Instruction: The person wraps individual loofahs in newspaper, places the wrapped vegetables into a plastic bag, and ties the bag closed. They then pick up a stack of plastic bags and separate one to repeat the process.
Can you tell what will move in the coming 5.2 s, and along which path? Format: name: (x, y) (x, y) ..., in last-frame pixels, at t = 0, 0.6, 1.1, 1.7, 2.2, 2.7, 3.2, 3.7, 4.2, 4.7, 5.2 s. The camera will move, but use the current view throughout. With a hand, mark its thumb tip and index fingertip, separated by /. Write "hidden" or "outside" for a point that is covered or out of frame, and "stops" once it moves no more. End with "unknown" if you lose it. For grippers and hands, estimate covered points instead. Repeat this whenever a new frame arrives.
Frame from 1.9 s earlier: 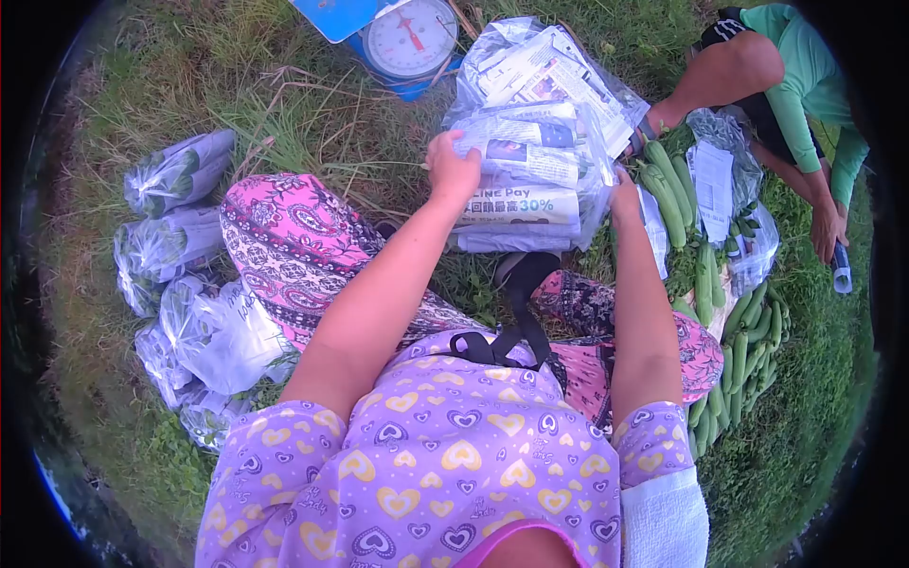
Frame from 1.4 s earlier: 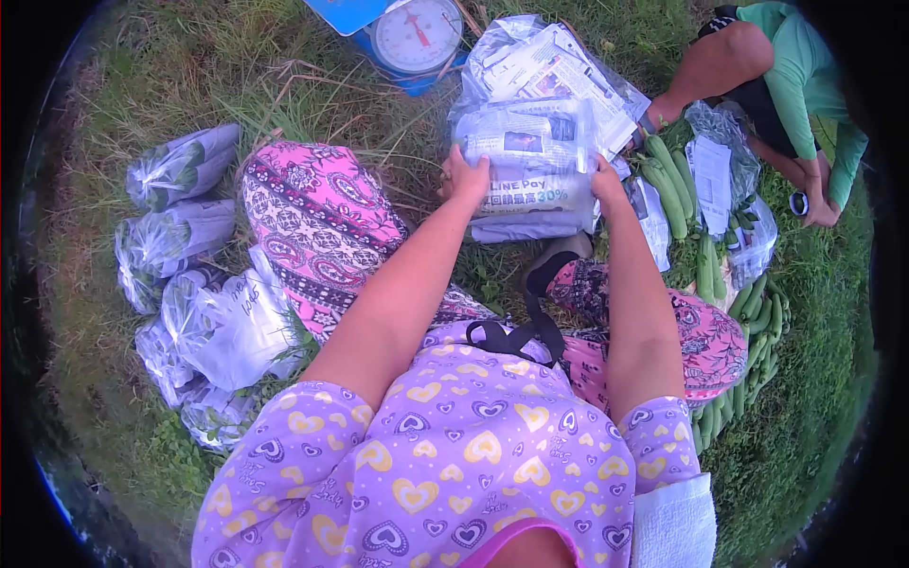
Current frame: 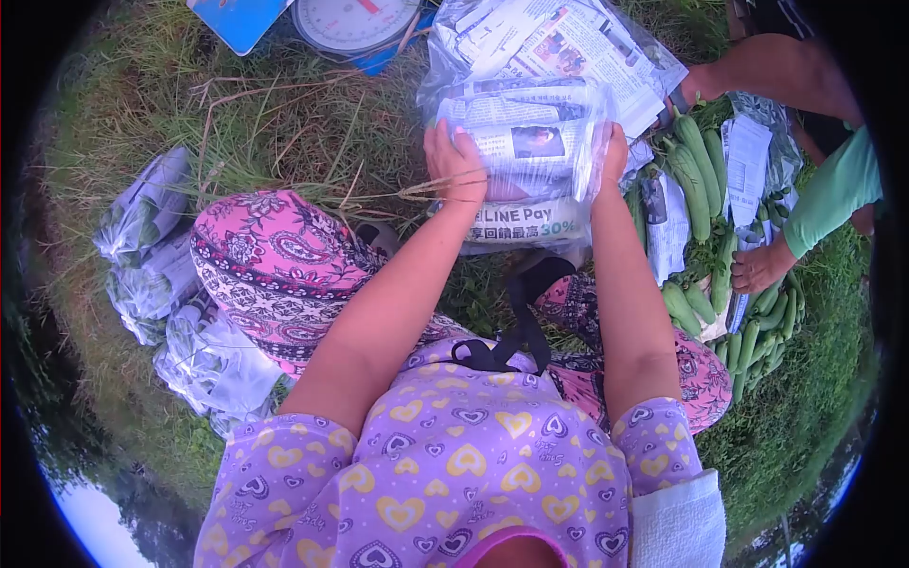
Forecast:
left hand: (459, 130)/(438, 121) (492, 172)/(462, 148) (485, 243)/(489, 211) (455, 187)/(448, 205) (479, 209)/(452, 214) (492, 232)/(451, 202) (490, 236)/(453, 209) (492, 239)/(454, 217) (494, 239)/(458, 218) (537, 253)/(560, 223) (543, 238)/(564, 213)
right hand: (604, 125)/(595, 126) (622, 165)/(621, 161) (595, 214)/(599, 192) (566, 234)/(554, 208) (575, 255)/(563, 220) (577, 244)/(566, 204) (577, 252)/(566, 218) (575, 241)/(573, 208) (589, 223)/(597, 198) (556, 248)/(567, 235) (562, 238)/(575, 231)

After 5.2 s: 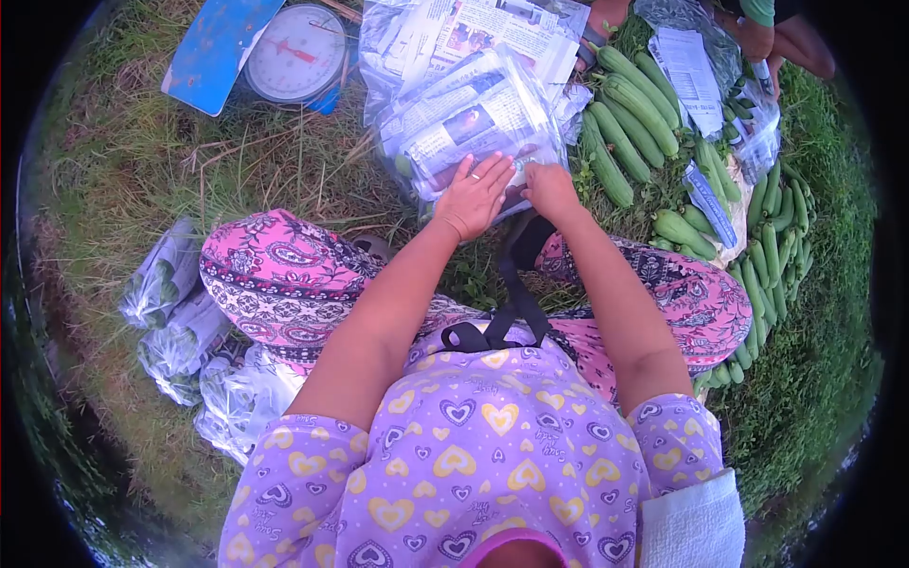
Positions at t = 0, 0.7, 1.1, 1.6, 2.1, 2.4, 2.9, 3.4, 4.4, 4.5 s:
clear plastic bag of newspaper-wrapped loofahs: (472, 139) (478, 136) (476, 134) (468, 134) (447, 158) (398, 224) (415, 361) (425, 332) (372, 231) (374, 230)
left hand: (501, 197)/(512, 167) (502, 195)/(511, 168) (539, 164)/(532, 138) (559, 112)/(536, 114) (426, 120)/(441, 138) (341, 180)/(363, 204) (283, 287)/(312, 318) (276, 307)/(311, 337) (310, 212)/(319, 239) (315, 212)/(322, 239)
right hand: (525, 194)/(534, 183) (571, 143)/(565, 148) (550, 111)/(551, 118) (545, 103)/(542, 103) (509, 103)/(515, 108) (435, 150)/(443, 161) (450, 317)/(475, 343) (507, 231)/(535, 255) (447, 165)/(458, 187) (452, 165)/(456, 184)

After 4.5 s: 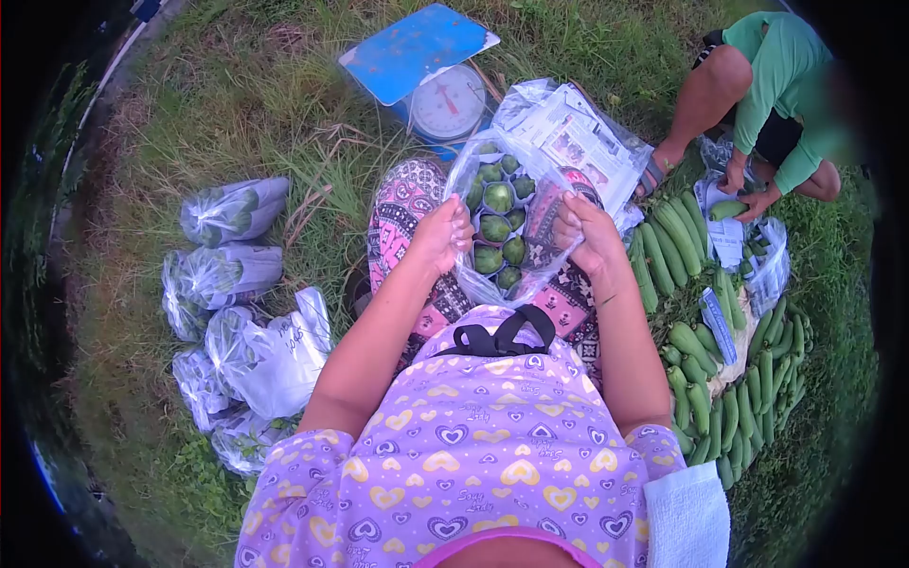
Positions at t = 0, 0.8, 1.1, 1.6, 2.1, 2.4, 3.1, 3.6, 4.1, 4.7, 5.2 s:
left hand: (457, 196)/(455, 215) (444, 208)/(444, 215) (450, 219)/(447, 216) (432, 211)/(424, 214) (410, 222)/(402, 229) (475, 188)/(467, 186) (482, 158)/(471, 179) (503, 201)/(499, 165) (522, 191)/(517, 190) (502, 179)/(509, 180) (501, 175)/(512, 181)
right hand: (568, 193)/(568, 204) (513, 188)/(513, 183) (529, 184)/(531, 183) (582, 213)/(593, 206) (593, 214)/(601, 217) (501, 209)/(510, 204) (542, 181)/(552, 190) (528, 207)/(527, 164) (521, 196)/(520, 169) (512, 183)/(511, 176) (501, 219)/(508, 178)

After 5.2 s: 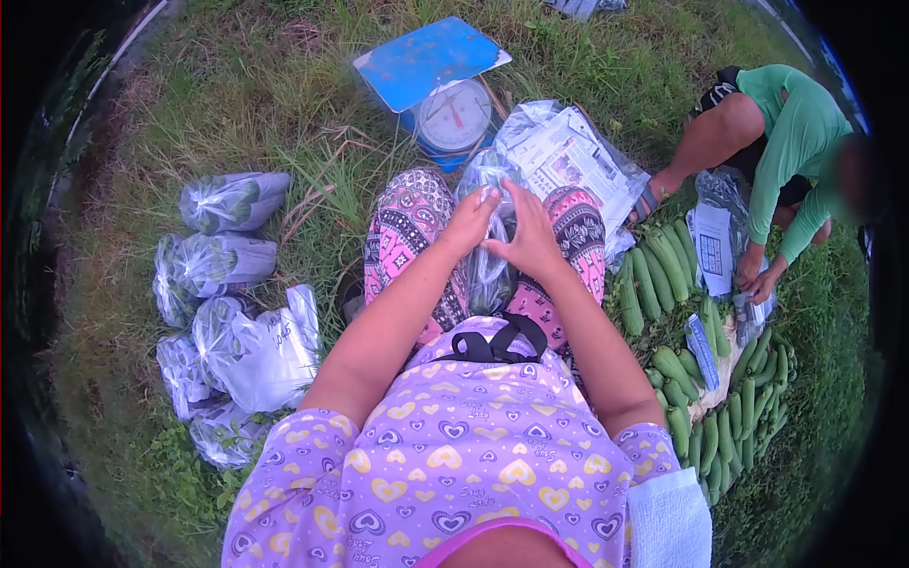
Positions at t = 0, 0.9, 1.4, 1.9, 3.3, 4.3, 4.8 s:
left hand: (497, 190)/(507, 197) (509, 219)/(505, 222) (504, 215)/(503, 209) (498, 213)/(492, 207) (507, 239)/(493, 246) (510, 205)/(514, 210) (496, 216)/(491, 206)
right hand: (494, 232)/(504, 193) (509, 225)/(502, 222) (513, 204)/(499, 194) (514, 202)/(513, 199) (514, 172)/(519, 165) (525, 185)/(518, 179) (499, 212)/(512, 179)

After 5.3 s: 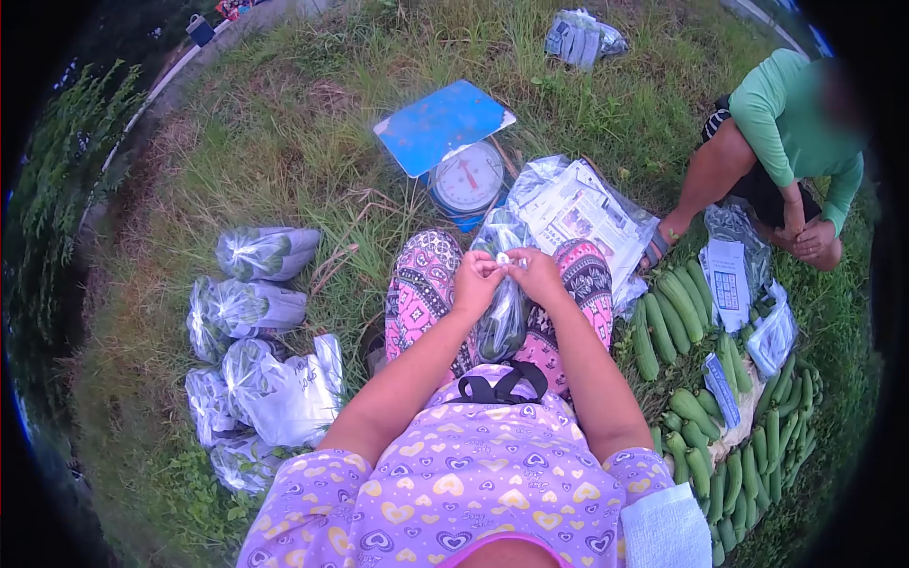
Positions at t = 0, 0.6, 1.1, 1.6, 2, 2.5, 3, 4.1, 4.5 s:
clear plastic bag of newspaper-wrapped loofahs: (501, 284) (498, 284) (502, 284) (508, 283) (510, 285) (501, 285) (500, 281) (501, 306) (503, 284)
left hand: (503, 270)/(488, 257) (503, 268)/(501, 267) (493, 260)/(506, 271) (516, 268)/(513, 281) (525, 285)/(517, 293) (515, 306)/(502, 313) (499, 291)/(506, 296) (505, 284)/(510, 279) (502, 282)/(508, 280)
right hand: (508, 266)/(511, 258) (506, 268)/(502, 258) (522, 243)/(518, 249) (521, 219)/(513, 238) (519, 228)/(528, 237) (519, 232)/(524, 242) (512, 228)/(524, 243) (434, 214)/(430, 208) (501, 235)/(496, 221)

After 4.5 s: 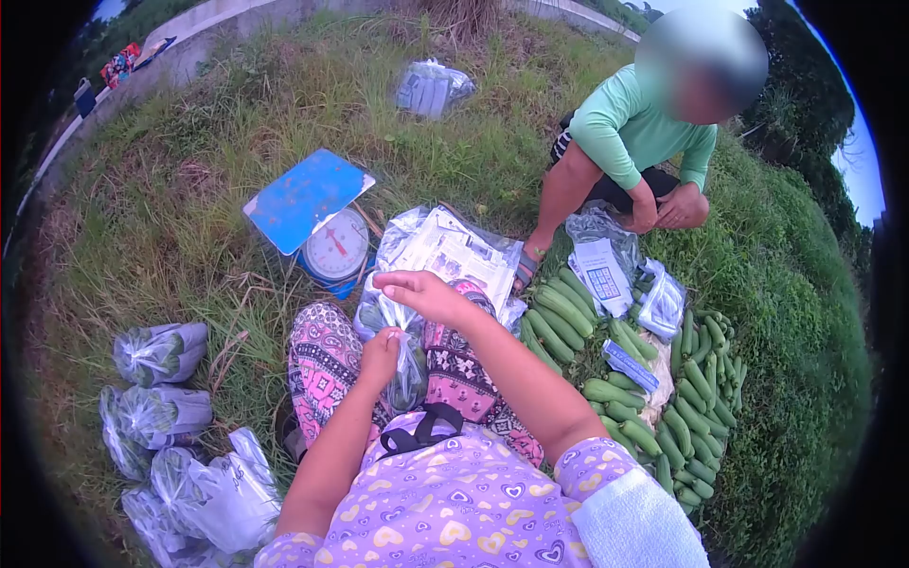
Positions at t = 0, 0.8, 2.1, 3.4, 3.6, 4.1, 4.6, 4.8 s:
left hand: (393, 336)/(397, 333) (391, 337)/(396, 333) (378, 322)/(391, 330) (418, 357)/(411, 369) (410, 367)/(403, 377) (352, 317)/(362, 329) (397, 329)/(399, 324) (391, 326)/(395, 322)
right hand: (385, 292)/(377, 281) (405, 333)/(398, 315) (407, 292)/(402, 304) (415, 282)/(411, 283) (411, 282)/(408, 283) (405, 331)/(399, 326) (397, 329)/(391, 325) (397, 331)/(392, 326)

